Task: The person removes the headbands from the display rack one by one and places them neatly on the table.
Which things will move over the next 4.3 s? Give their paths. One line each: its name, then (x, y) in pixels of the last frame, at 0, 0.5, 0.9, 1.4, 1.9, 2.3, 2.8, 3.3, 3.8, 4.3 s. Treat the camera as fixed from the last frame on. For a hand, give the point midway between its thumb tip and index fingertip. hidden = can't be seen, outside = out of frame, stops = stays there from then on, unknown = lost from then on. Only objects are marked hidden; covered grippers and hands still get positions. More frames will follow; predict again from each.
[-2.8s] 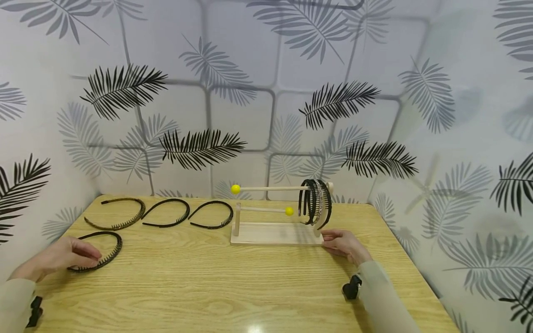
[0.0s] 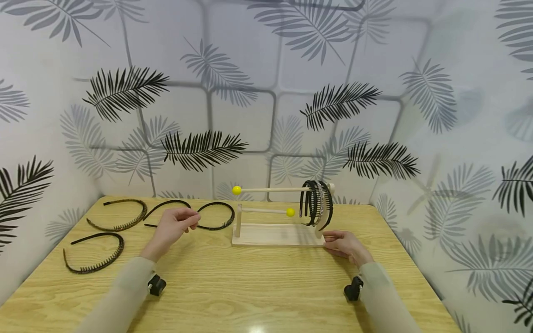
left hand: (207, 212) (221, 209) (230, 208) (240, 208) (248, 206) (256, 206) (265, 205) (275, 206) (288, 205) (304, 205)

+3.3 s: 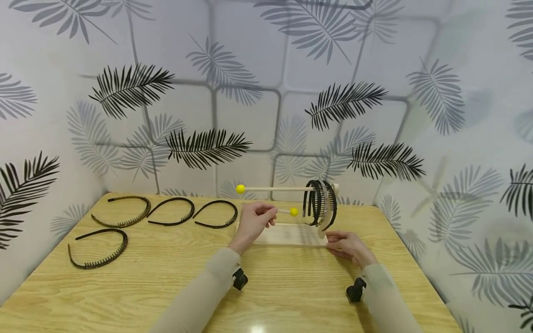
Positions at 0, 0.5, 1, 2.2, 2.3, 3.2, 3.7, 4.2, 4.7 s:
black toothed headband: (313, 202) (313, 202) (313, 202) (309, 200) (307, 199) (288, 196) (280, 195) (274, 194) (267, 196)
left hand: (278, 206) (291, 204) (307, 205) (313, 203) (311, 203) (293, 197) (285, 196) (278, 197) (271, 197)

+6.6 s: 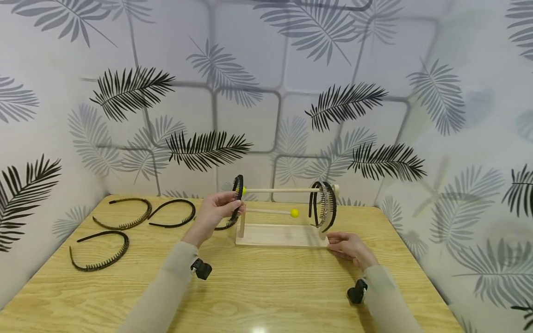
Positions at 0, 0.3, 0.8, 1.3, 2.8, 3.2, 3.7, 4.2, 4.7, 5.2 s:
black toothed headband: (237, 196) (230, 199) (220, 203) (208, 209) (172, 236) (164, 244) (158, 253) stops
left hand: (244, 195) (240, 198) (231, 203) (221, 209) (183, 241) (174, 250) (169, 252) (179, 242) (192, 227) (205, 219)

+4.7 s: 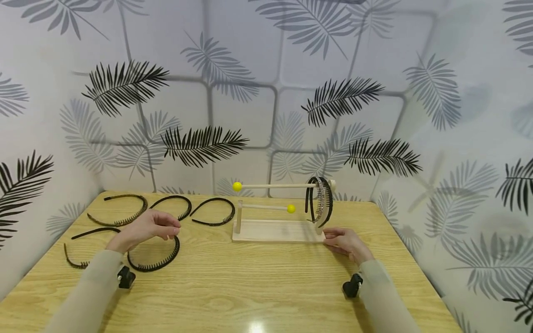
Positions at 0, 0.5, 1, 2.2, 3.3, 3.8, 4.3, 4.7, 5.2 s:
left hand: (188, 224) (201, 215) (212, 208) (232, 201) (265, 204) (274, 204) (288, 204) (297, 202) (306, 201)

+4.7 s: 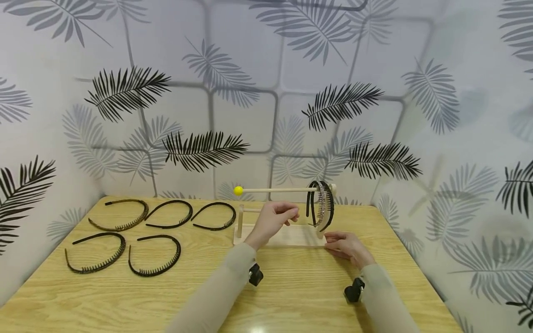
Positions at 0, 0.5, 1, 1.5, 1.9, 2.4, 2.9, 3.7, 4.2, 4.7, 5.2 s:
black headband with pale beaded teeth: (318, 204) (318, 204) (318, 204) (318, 203) (315, 203) (311, 203) (304, 202) (287, 200) (279, 198) (270, 201) (259, 202)
left hand: (298, 206) (307, 204) (313, 204) (321, 202) (321, 205) (315, 206) (307, 206) (292, 203) (285, 202) (277, 203) (267, 203)

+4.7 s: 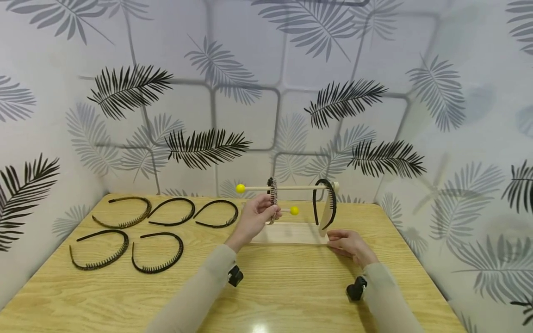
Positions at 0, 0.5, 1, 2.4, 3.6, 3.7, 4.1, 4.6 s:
black headband with pale beaded teeth: (272, 199) (261, 200) (254, 200) (225, 196) (215, 229) (214, 233) (214, 245) (210, 251)
left hand: (279, 201) (269, 201) (261, 197) (237, 195) (223, 233) (222, 235) (217, 250) (209, 260)

